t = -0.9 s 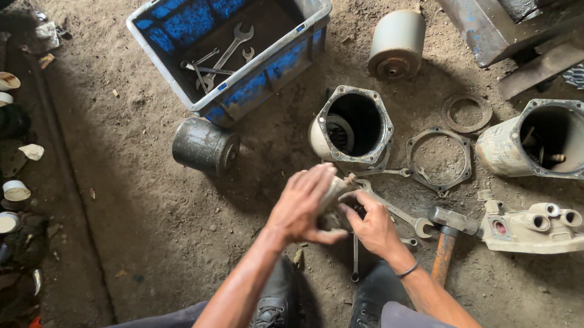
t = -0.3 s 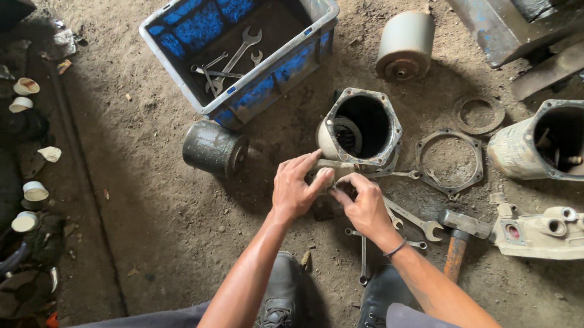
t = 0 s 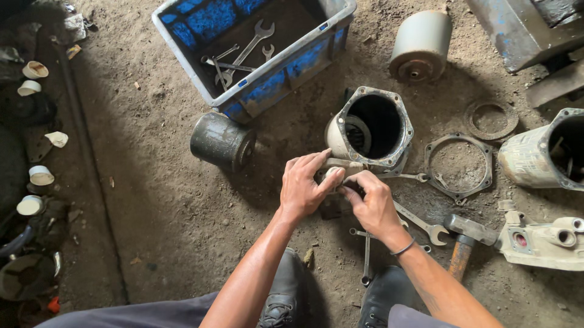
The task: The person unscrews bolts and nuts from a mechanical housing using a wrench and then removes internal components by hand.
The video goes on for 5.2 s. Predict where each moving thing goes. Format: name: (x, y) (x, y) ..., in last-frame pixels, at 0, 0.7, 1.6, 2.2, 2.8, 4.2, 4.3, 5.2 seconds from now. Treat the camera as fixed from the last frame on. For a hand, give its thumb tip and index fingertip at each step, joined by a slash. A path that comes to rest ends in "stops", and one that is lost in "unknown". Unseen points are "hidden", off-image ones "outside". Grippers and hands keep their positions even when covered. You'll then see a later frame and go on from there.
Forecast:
beige metal valve housing: (337, 176) (339, 177) (339, 168) (340, 172) (342, 178) (339, 178) (341, 178) (345, 204)
left hand: (340, 173)/(327, 151) (342, 173)/(329, 152) (343, 168)/(328, 149) (342, 171)/(327, 151) (344, 174)/(331, 153) (345, 175)/(332, 154) (346, 176)/(332, 154) (349, 229)/(327, 185)
right hand: (343, 190)/(347, 181) (342, 192)/(347, 184) (346, 184)/(349, 175) (346, 187)/(348, 176) (346, 191)/(350, 184) (346, 193)/(350, 185) (346, 194)/(352, 188) (386, 202)/(379, 201)

